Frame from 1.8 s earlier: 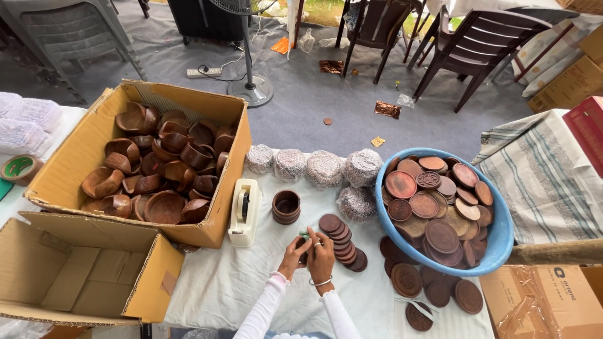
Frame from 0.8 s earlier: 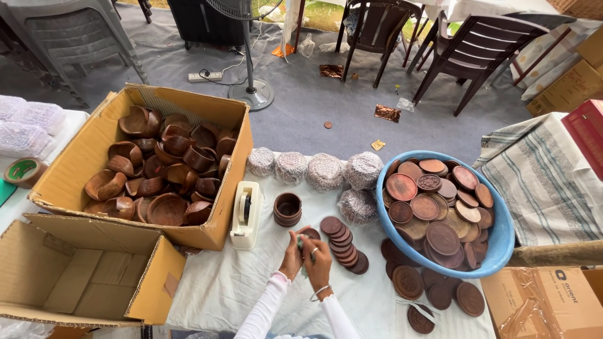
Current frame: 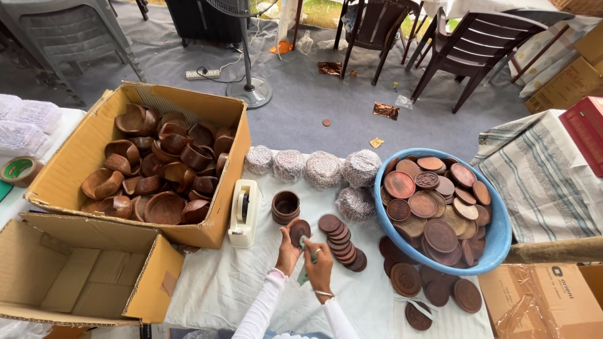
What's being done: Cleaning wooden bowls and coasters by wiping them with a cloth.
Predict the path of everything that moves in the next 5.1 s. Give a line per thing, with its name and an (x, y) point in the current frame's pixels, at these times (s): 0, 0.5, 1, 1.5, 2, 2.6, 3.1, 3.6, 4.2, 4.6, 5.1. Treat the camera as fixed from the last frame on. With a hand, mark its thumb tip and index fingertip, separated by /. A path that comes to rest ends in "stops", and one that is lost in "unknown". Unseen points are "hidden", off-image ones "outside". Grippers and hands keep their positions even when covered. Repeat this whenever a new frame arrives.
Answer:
light green cloth: (305, 254) (315, 250) (315, 256) (304, 233) (292, 232) (291, 239) (289, 237) (291, 236) (309, 232) (307, 277) (303, 237)
dark brown wooden coaster: (300, 233) (306, 239) (312, 236) (303, 236) (301, 234) (302, 231) (304, 233) (300, 235) (303, 242) (304, 245) (305, 249)
left hand: (279, 227)/(298, 219) (298, 232)/(306, 224) (310, 231)/(310, 222) (290, 224)/(313, 221) (285, 223)/(310, 219) (287, 221)/(310, 216) (287, 221)/(312, 219) (281, 227)/(304, 222) (289, 229)/(309, 228) (315, 250)/(320, 258) (304, 238)/(313, 239)
right hand: (305, 249)/(305, 239) (319, 235)/(319, 226) (325, 238)/(328, 228) (304, 248)/(307, 230) (294, 251)/(290, 234) (296, 250)/(291, 232) (295, 250)/(290, 238) (291, 256)/(287, 237) (297, 252)/(299, 231) (307, 245)/(309, 245) (299, 248)/(304, 233)

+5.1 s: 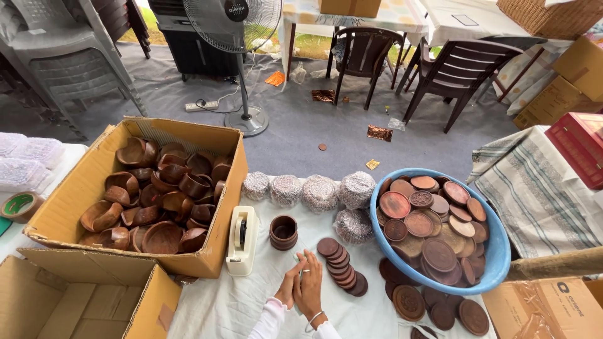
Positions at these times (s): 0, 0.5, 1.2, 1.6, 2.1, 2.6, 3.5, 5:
light green cloth: (300, 259) (306, 286) (308, 282) (327, 277) (295, 270) (296, 271) (302, 266) (310, 278)
dark brown wooden coaster: (303, 272) (304, 276) (307, 285) (295, 266) (294, 278) (295, 280) (302, 279) (301, 273)
left hand: (301, 261)/(310, 261) (319, 281)/(316, 274) (315, 285)/(316, 286) (301, 275)/(296, 260) (297, 276)/(297, 272) (296, 282)/(298, 273) (304, 278)/(304, 270) (302, 274)/(300, 267)
right hand: (296, 271)/(300, 256) (309, 262)/(307, 265) (315, 258)/(313, 264) (332, 262)/(343, 261) (296, 268)/(293, 257) (295, 271)/(293, 258) (305, 272)/(302, 259) (312, 264)/(313, 259)

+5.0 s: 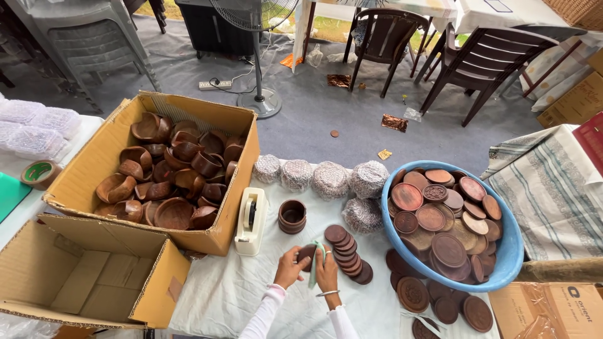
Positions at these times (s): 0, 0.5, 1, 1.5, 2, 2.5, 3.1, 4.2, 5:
light green cloth: (316, 262) (314, 258) (312, 258) (310, 256) (312, 257) (314, 257) (306, 255) (313, 253) (293, 277)
dark brown wooden coaster: (307, 256) (307, 249) (305, 252) (302, 249) (303, 247) (306, 256) (300, 250) (306, 255) (286, 218)
left hand: (309, 257)/(307, 250) (306, 250)/(306, 245) (304, 251)/(305, 251) (304, 247)/(308, 247) (304, 247)/(307, 245) (308, 254)/(311, 254) (294, 242)/(300, 241) (308, 248)/(309, 253) (292, 222)/(291, 216)
right hand: (319, 249)/(320, 243) (320, 249)/(322, 242) (316, 252)/(319, 241) (318, 249)/(317, 240) (319, 249)/(318, 242) (321, 249)/(316, 247) (312, 253)/(313, 243) (322, 254)/(315, 259) (295, 273)/(302, 283)

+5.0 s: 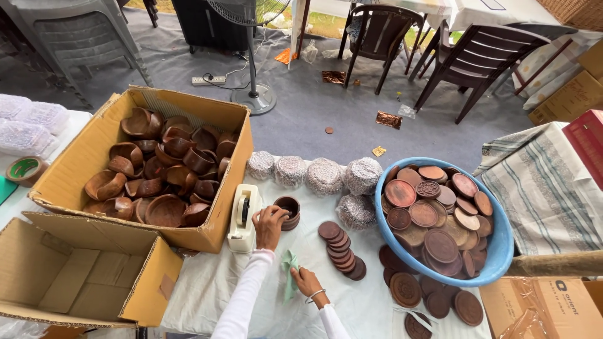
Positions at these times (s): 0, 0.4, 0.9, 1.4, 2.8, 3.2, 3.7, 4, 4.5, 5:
light green cloth: (289, 272) (290, 276) (293, 273) (304, 287) (302, 248) (302, 247) (299, 255) (299, 254) (297, 249) (289, 254)
dark brown wooden coaster: (328, 230) (328, 230) (328, 230) (327, 232) (298, 251) stops
left hand: (287, 217)/(286, 211) (289, 217)/(291, 215) (288, 225)/(298, 212) (321, 243)/(336, 231) (295, 250)/(298, 247) (294, 251)/(297, 247) (300, 259)/(299, 248) stops
right hand: (290, 268)/(298, 278) (294, 270)/(301, 280) (297, 267)/(302, 280) (302, 272)/(300, 278) (301, 262)/(295, 247) (304, 257)/(297, 248) (298, 257)/(299, 251) (299, 257)/(297, 250) (303, 252)/(298, 242) (294, 256)/(289, 249)

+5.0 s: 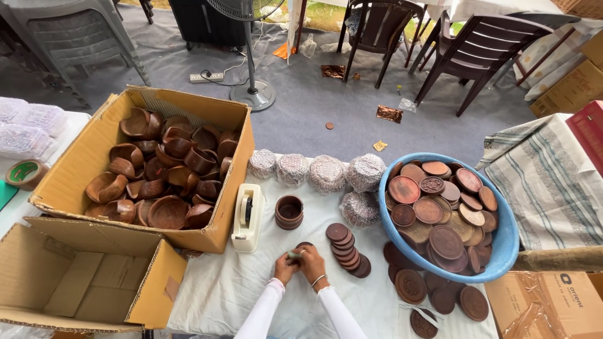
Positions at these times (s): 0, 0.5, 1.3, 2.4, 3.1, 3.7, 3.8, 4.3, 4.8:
light green cloth: (293, 255) (303, 255) (305, 250) (311, 249) (313, 248) (317, 243) (314, 248) (305, 250) (303, 250)
left hand: (301, 263)/(300, 249) (303, 263)/(299, 249) (303, 263)/(299, 249) (302, 260)/(297, 246) (302, 260)/(297, 245) (304, 250)/(302, 244) (297, 245)/(299, 243) stops
right hand: (298, 257)/(293, 250) (309, 259)/(303, 253) (308, 253)/(305, 247) (310, 248)/(311, 244) (311, 247)/(312, 241) (317, 244)/(318, 241) (313, 251)/(314, 247) (309, 254)/(305, 246) (305, 254)/(301, 247)

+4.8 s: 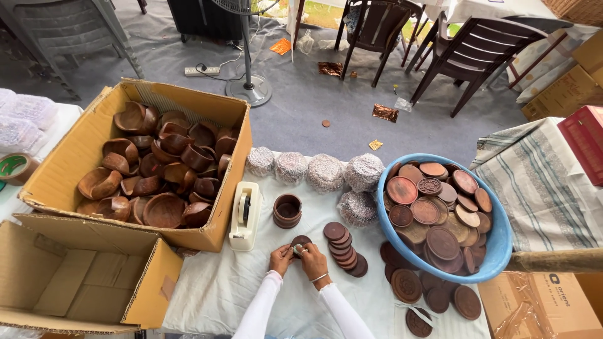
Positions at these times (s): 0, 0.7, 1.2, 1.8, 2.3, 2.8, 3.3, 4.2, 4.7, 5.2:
right hand: (301, 252)/(296, 246) (305, 242)/(304, 237) (309, 257)/(305, 251) (293, 252)/(289, 245) (293, 241)/(293, 237) (294, 259)/(293, 253) (294, 252)/(295, 246) (299, 262)/(298, 255) (293, 249)/(295, 243) (306, 240)/(306, 236)

